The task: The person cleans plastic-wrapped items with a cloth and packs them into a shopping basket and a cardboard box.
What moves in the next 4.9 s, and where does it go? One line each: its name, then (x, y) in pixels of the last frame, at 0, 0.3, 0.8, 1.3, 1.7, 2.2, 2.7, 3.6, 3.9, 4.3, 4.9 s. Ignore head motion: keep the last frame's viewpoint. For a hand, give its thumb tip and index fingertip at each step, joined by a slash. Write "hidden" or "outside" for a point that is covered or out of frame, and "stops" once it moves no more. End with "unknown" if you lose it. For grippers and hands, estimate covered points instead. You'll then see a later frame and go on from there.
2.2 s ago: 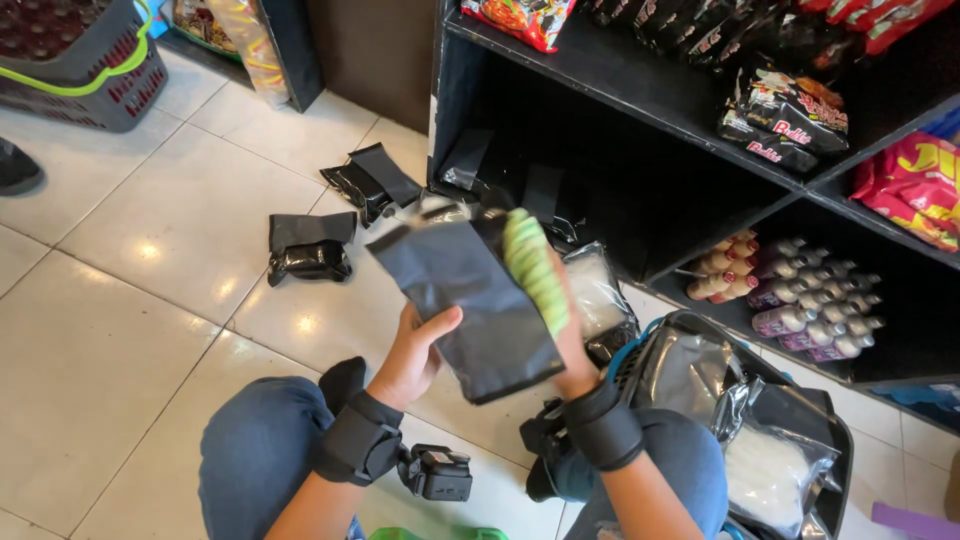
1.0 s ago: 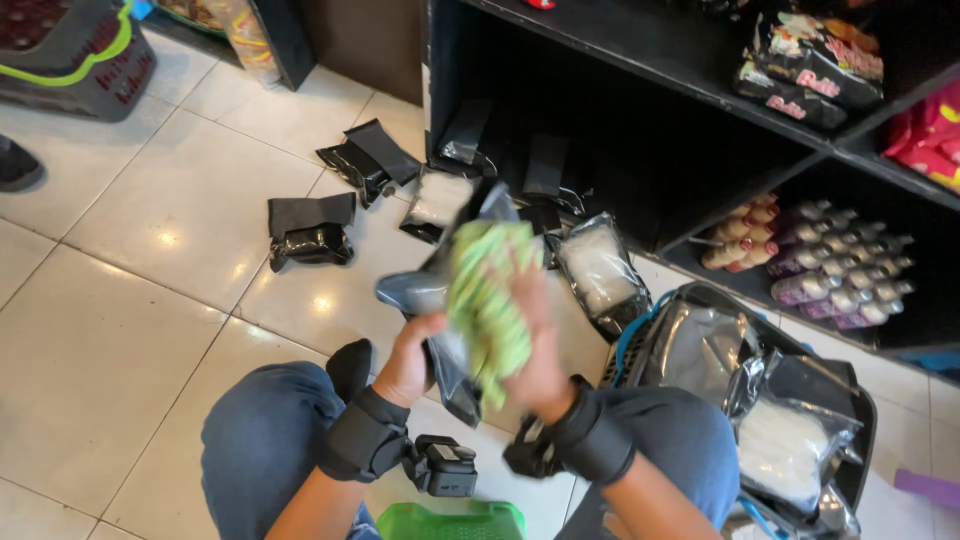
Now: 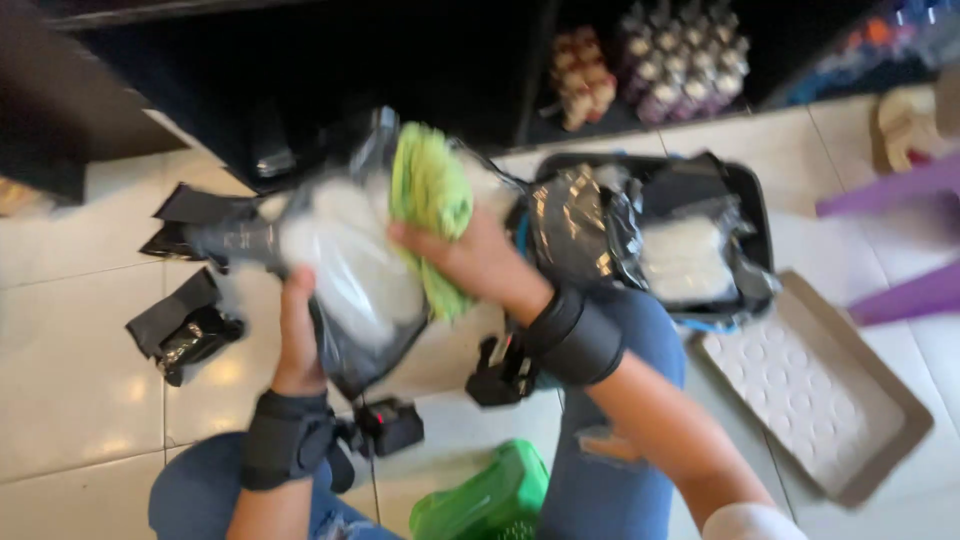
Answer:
green striped cloth: (430, 202) (738, 94) (723, 218) (756, 323) (706, 348) hidden hidden (400, 299) (423, 214) (430, 209) (417, 205)
black and clear noodle packet: (348, 262) (605, 84) (669, 191) (686, 214) stops
shallow cardboard box: (810, 387) (810, 387) (810, 387) (810, 387) (825, 377) (860, 401) (662, 373) (368, 333) (384, 351) (397, 359) (397, 359)
left hand: (306, 270)/(336, 241) (579, 61)/(566, 20) (637, 198)/(646, 186) (599, 145)/(612, 131) (441, 228)/(444, 216) (379, 333)/(381, 326) (279, 293)/(265, 270) (309, 306)/(294, 314) (347, 259)/(336, 262) (357, 215)/(345, 234) (319, 236)/(337, 239)
right hand: (404, 221)/(407, 190) (703, 69)/(721, 51) (701, 255)/(769, 204) (736, 346)/(772, 317) (713, 364)/(730, 347) (875, 380)/(909, 359) unknown

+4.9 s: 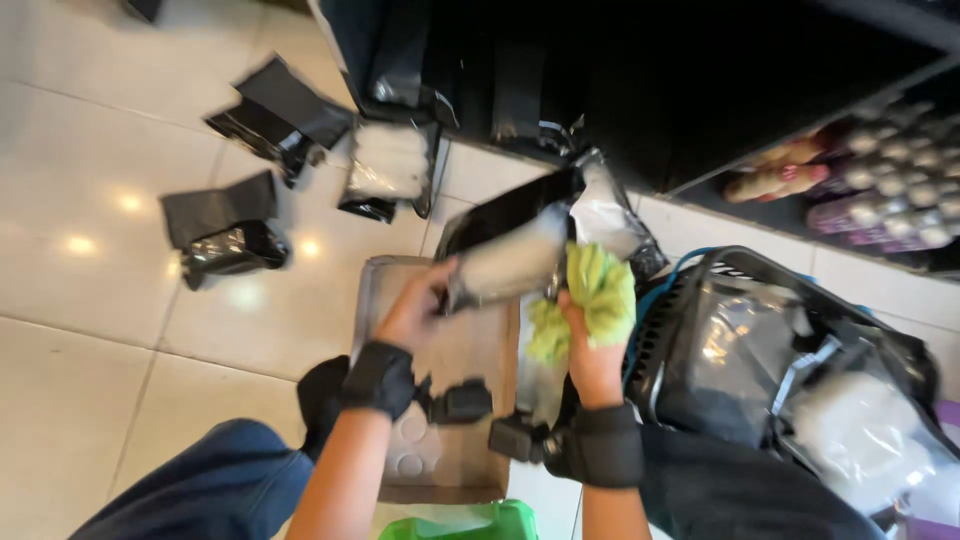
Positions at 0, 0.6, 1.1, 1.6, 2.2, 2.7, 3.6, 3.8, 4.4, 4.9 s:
green striped cloth: (588, 297) (817, 464) (439, 437) (457, 497) (639, 451) (526, 432) (590, 363) (567, 355) (572, 329) (572, 329)
black and clear noodle packet: (507, 243) (515, 412) (597, 368) (479, 357) (485, 363) (402, 485) (474, 398) (468, 402) (466, 391) (438, 317)
left hand: (453, 263)/(466, 270) (464, 470)/(458, 404) (481, 469)/(466, 406) (430, 472)/(408, 400) (424, 414)/(418, 358) (366, 485)/(438, 475) (426, 388)/(461, 364) (446, 408)/(458, 368) (448, 413)/(436, 375) (405, 344)/(381, 323)
right hand: (565, 300)/(580, 283) (795, 518)/(840, 489) outside/(392, 531) outside (640, 502)/(596, 453) outside/(516, 452) (546, 413)/(569, 347) (533, 397)/(574, 343) (500, 434)/(510, 358) (472, 344)/(468, 310)

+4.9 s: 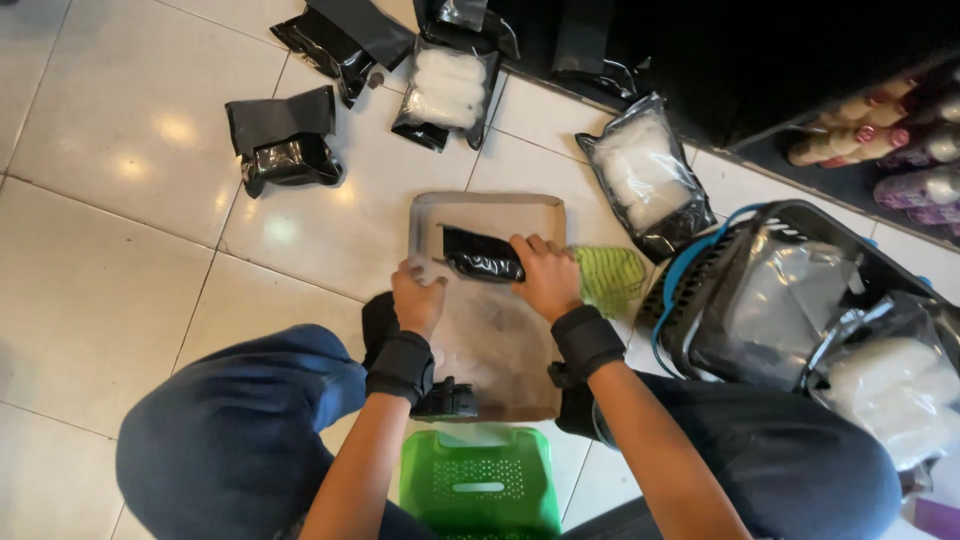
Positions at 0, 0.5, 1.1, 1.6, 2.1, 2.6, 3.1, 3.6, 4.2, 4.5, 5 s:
shallow cardboard box: (486, 307) (479, 283) (497, 289) (495, 294) (500, 310) stops
black and clear noodle packet: (483, 255) (470, 208) (477, 197) (464, 213) (470, 224) (491, 218) (493, 222) (499, 222) (495, 219) (497, 226) (509, 200)
black and clear noodle packet: (783, 300) (783, 300) (783, 300) (783, 300) (783, 300) (783, 300) (780, 286) (765, 274) (806, 269) (525, 281) (511, 230)
left hand: (448, 283)/(426, 261) (436, 250)/(425, 234) (453, 247)/(434, 229) (447, 251)/(429, 234) (461, 226)/(477, 189) (459, 222)/(478, 194) (459, 219)/(470, 201) (464, 230)/(479, 201) (456, 213)/(479, 194) (453, 235)/(483, 201) (470, 241)/(492, 183)
right hand: (516, 284)/(514, 248) (504, 230)/(499, 197) (505, 225)/(498, 171) (500, 226)/(489, 193) (494, 243)/(479, 206) (741, 316)/(845, 305) (709, 296)/(838, 295) (772, 289)/(786, 284) (754, 295)/(865, 256) (556, 302)/(549, 248) (483, 243)/(470, 223)

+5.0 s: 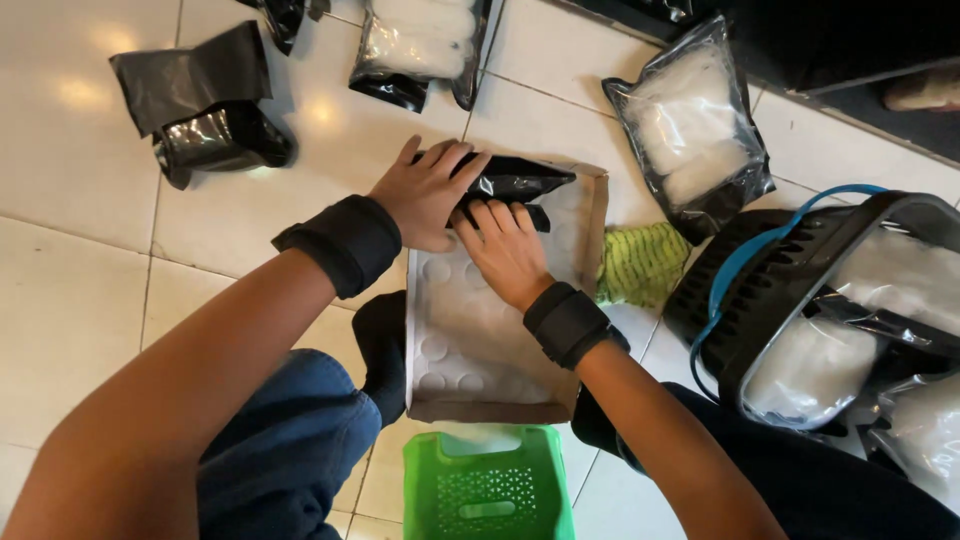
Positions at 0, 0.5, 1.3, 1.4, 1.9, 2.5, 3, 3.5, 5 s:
black and clear noodle packet: (507, 177) (508, 178) (515, 187) (518, 187) (494, 196) (482, 175) (475, 163) (481, 218) (483, 216)
black and clear noodle packet: (510, 219) (491, 261) (492, 247) (494, 249) (481, 254) (508, 230) (449, 264) stops
left hand: (456, 232)/(483, 153) (473, 219)/(505, 163) (453, 231)/(518, 170) (449, 226)/(521, 171) (438, 246)/(503, 181) (465, 221)/(485, 194) (445, 236)/(426, 181) (438, 238)/(431, 194) (407, 188)/(420, 178)
right hand: (474, 239)/(457, 213) (492, 304)/(527, 265) (500, 266)/(488, 219) (502, 248)/(489, 219) (493, 256)/(498, 230) (541, 167)/(542, 149) (542, 188)/(533, 143) (553, 234)/(497, 214) (562, 220)/(550, 209)

